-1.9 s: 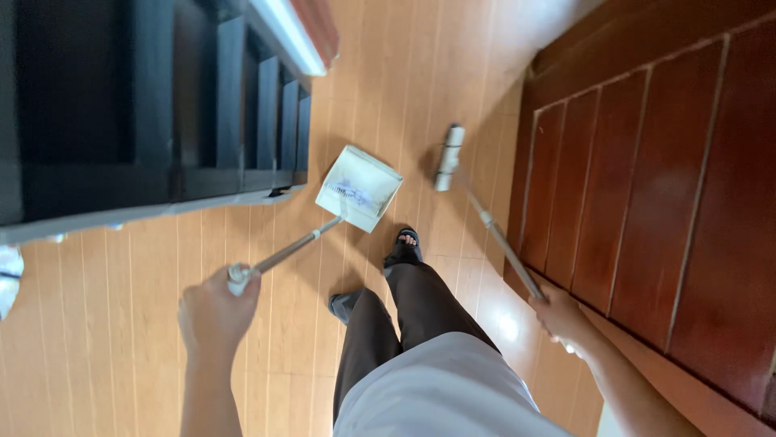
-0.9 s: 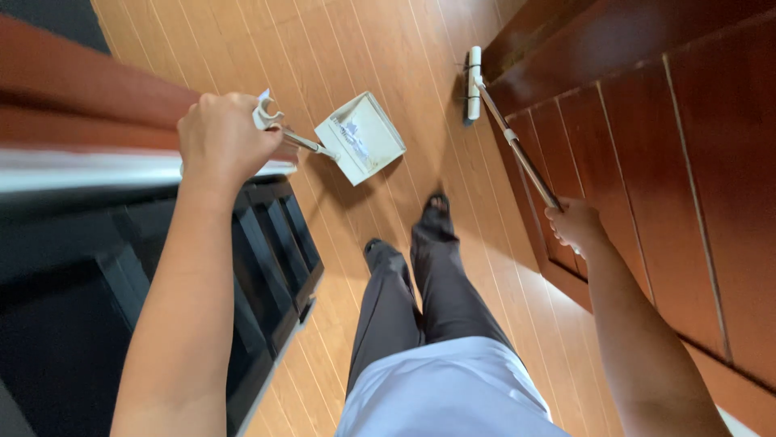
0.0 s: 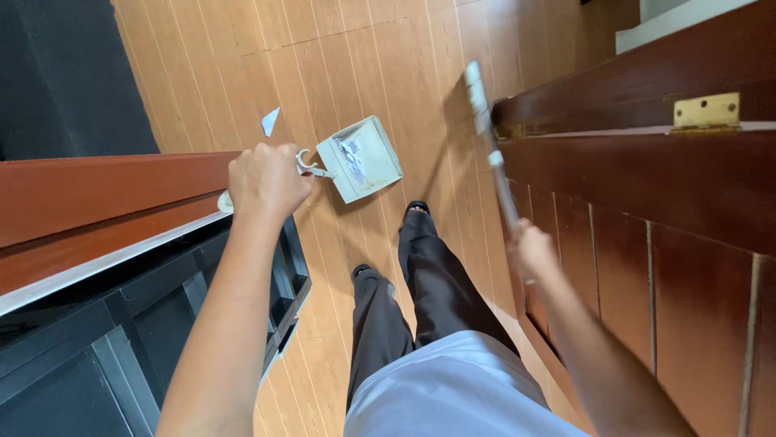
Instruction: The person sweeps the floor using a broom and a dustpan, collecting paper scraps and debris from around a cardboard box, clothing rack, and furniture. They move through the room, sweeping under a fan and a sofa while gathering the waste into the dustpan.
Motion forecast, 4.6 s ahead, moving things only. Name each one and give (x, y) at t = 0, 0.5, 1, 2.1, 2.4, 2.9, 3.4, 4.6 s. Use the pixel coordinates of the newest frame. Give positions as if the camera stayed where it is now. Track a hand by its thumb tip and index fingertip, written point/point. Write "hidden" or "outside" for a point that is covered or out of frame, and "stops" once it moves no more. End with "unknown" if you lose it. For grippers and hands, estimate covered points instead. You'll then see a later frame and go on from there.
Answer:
white broom with metal handle: (496, 159) (458, 201) (518, 141) (558, 46) (504, 34) outside outside outside
white long-handled dustpan: (356, 161) (356, 164) (387, 100) outside outside outside outside outside
left hand: (305, 171)/(291, 168) (299, 194)/(286, 190) (260, 94)/(242, 91) outside outside outside outside outside
right hand: (514, 243)/(517, 237) (542, 288)/(533, 259) (539, 242)/(537, 228) (532, 111)/(541, 114) (528, 125)/(534, 117) (527, 80)/(534, 82) (542, 63)/(541, 51) outside

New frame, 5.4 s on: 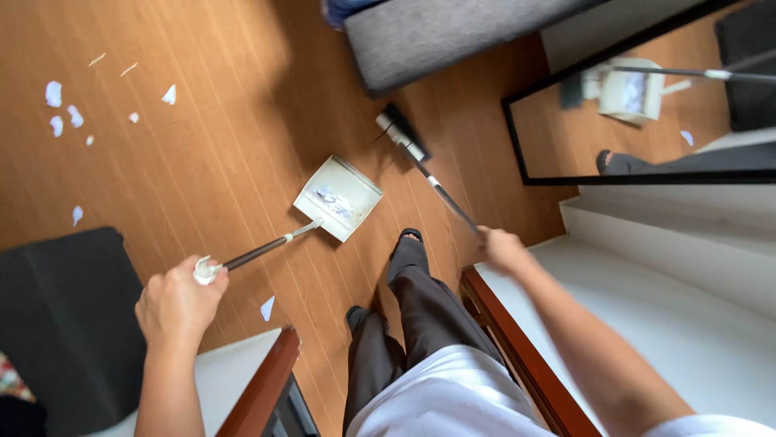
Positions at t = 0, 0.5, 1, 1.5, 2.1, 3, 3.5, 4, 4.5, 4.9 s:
white broom with metal handle: (433, 182) (441, 166) (372, 201) (344, 255) (204, 219) (279, 332) (243, 304) (318, 341) (302, 322) (299, 375)
white long-handled dustpan: (336, 200) (287, 233) (262, 266) (225, 330) (228, 381) outside outside outside outside outside
left hand: (221, 268)/(208, 262) (187, 286)/(175, 281) (189, 350)/(173, 343) (187, 367)/(179, 367) outside outside outside outside outside outside
right hand: (489, 247)/(478, 228) (478, 238)/(482, 227) (470, 245)/(458, 225) (415, 287)/(412, 275) (291, 208)/(295, 206) (292, 283)/(297, 275) (269, 267)/(270, 253) (322, 292)/(325, 285) (339, 287)/(344, 278) (294, 323)/(301, 312)

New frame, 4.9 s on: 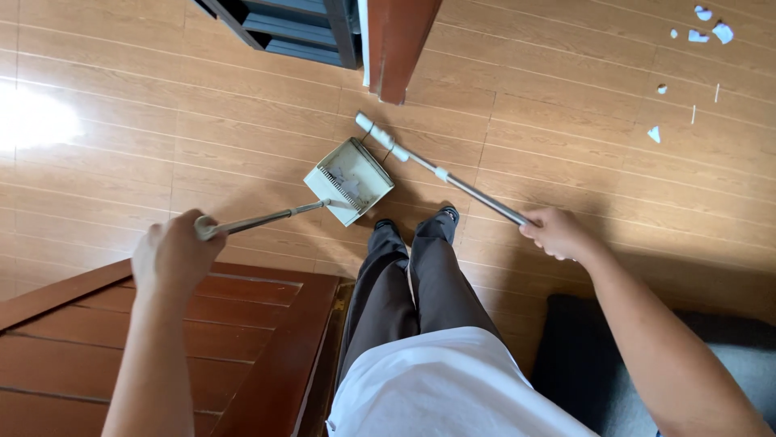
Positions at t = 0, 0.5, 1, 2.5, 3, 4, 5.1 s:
white broom with metal handle: (441, 174) (370, 193) (517, 188) (545, 56) (529, 82) (590, 106) (642, 108)
white long-handled dustpan: (348, 185) (308, 197) (385, 169) (521, 25) (522, 31) outside outside
left hand: (226, 233)/(212, 234) (227, 225)/(211, 227) (276, 191)/(261, 200) (503, 54)/(488, 69) (507, 64)/(487, 73) outside outside
right hand: (522, 231)/(517, 232) (425, 235)/(420, 231) (582, 277)/(579, 280) (674, 56)/(649, 48) (608, 118)/(594, 111) (624, 174)/(621, 174) (654, 199)/(650, 194)

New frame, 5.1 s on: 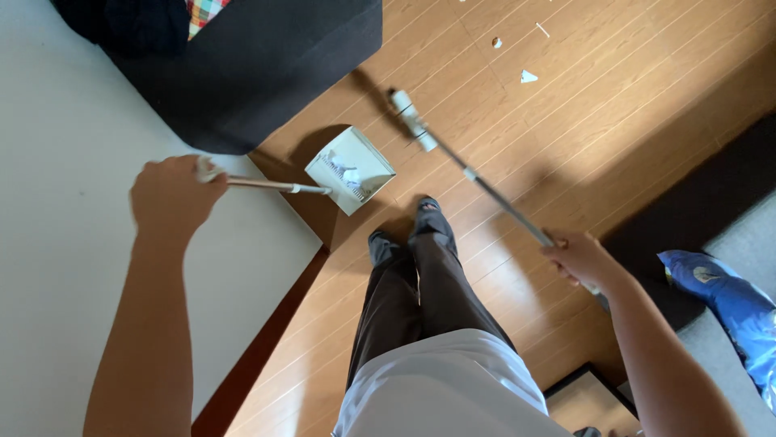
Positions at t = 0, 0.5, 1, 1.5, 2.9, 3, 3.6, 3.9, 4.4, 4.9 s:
white broom with metal handle: (470, 174) (456, 104) (437, 147) (638, 160) (467, 137) (467, 143) (469, 149) (487, 183) (559, 307) (523, 184)
white long-handled dustpan: (348, 171) (310, 132) (340, 95) (471, 35) (453, 25) (444, 22) (450, 30) (467, 38) (560, 72) (605, 76)
left hand: (222, 177)/(202, 180) (168, 151)/(150, 160) (194, 109)/(178, 123) outside outside outside outside outside outside outside
right hand: (540, 251)/(538, 232) (472, 170)/(468, 165) (529, 211)/(518, 193) (636, 232)/(639, 234) (473, 213)/(474, 207) (499, 231)/(500, 217) (450, 211)/(448, 212) (476, 290)/(484, 276) (512, 345)/(523, 348) (493, 260)/(493, 244)

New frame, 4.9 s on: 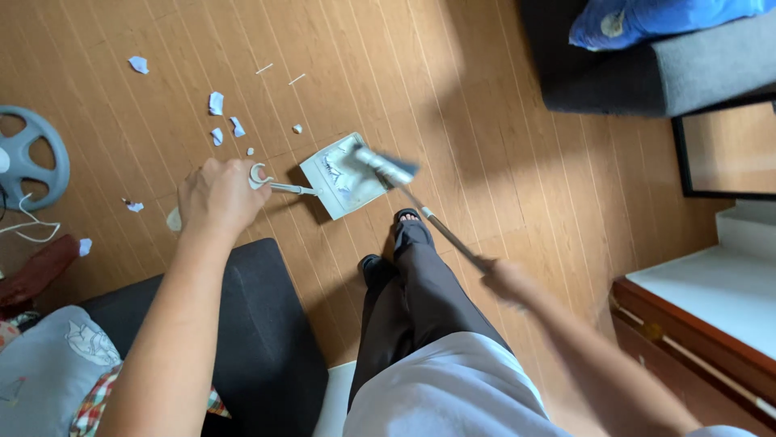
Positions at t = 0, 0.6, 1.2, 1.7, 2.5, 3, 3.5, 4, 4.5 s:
white broom with metal handle: (426, 211) (469, 53) (354, 141) (312, 139) (334, 203) (351, 120) (341, 66) (334, 105) (324, 147)
white long-handled dustpan: (341, 177) (302, 194) (254, 222) (222, 264) (211, 280) (223, 239) (207, 174) (219, 184) (225, 211)
left hand: (263, 181)/(259, 175) (180, 289)/(172, 292) (185, 295)/(179, 302) (184, 322)/(177, 325) (202, 308)/(196, 316) (171, 312)/(167, 323) (159, 213)/(152, 219) (169, 255)/(170, 269) (197, 259)/(189, 266)
right hand: (486, 284)/(472, 264) (520, 111)/(520, 102) (404, 179)/(408, 175) (366, 165)/(372, 162) (395, 225)/(397, 225) (446, 121)/(436, 110) (397, 95)/(403, 91) (434, 88)/(421, 78) (411, 123)/(398, 118)

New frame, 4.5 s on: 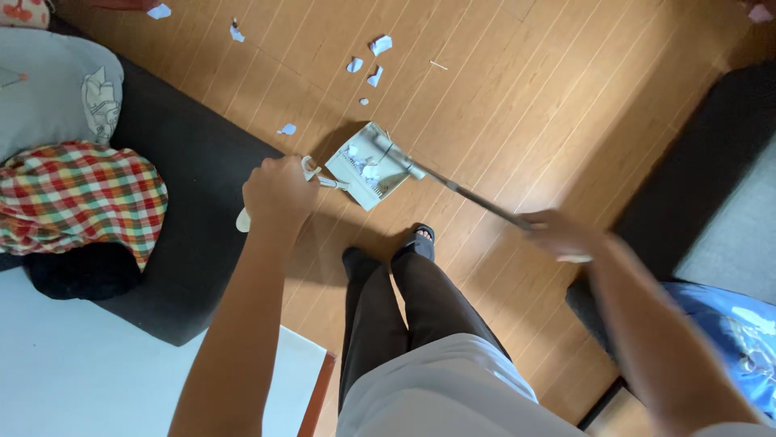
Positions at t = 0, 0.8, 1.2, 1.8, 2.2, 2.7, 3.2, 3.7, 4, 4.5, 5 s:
white broom with metal handle: (451, 185) (430, 216) (440, 185) (472, 183) (476, 165) (438, 79) (341, 53) (271, 33) (237, 17) (229, 37) (279, 69)
white long-handled dustpan: (366, 168) (321, 202) (314, 194) (350, 178) (346, 177) (347, 187) (328, 202) (292, 183) (289, 154) (275, 145) (282, 157)
left hand: (312, 176)/(299, 173) (265, 256)/(262, 249) (215, 332)/(209, 336) (250, 325)/(245, 328) (271, 303)/(269, 307) (299, 296)/(298, 301) (324, 283)/(323, 285) (323, 236)/(336, 251) (329, 178)/(333, 196) (297, 188)/(304, 200) (297, 150)/(302, 168)
right hand: (528, 243)/(517, 225) (525, 279)/(515, 249) (513, 269)/(510, 242) (518, 262)/(519, 248) (533, 247)/(532, 240) (530, 142)/(533, 146) (451, 84)/(452, 84) (371, 5)/outside outside outside (330, 2)/(316, 10)

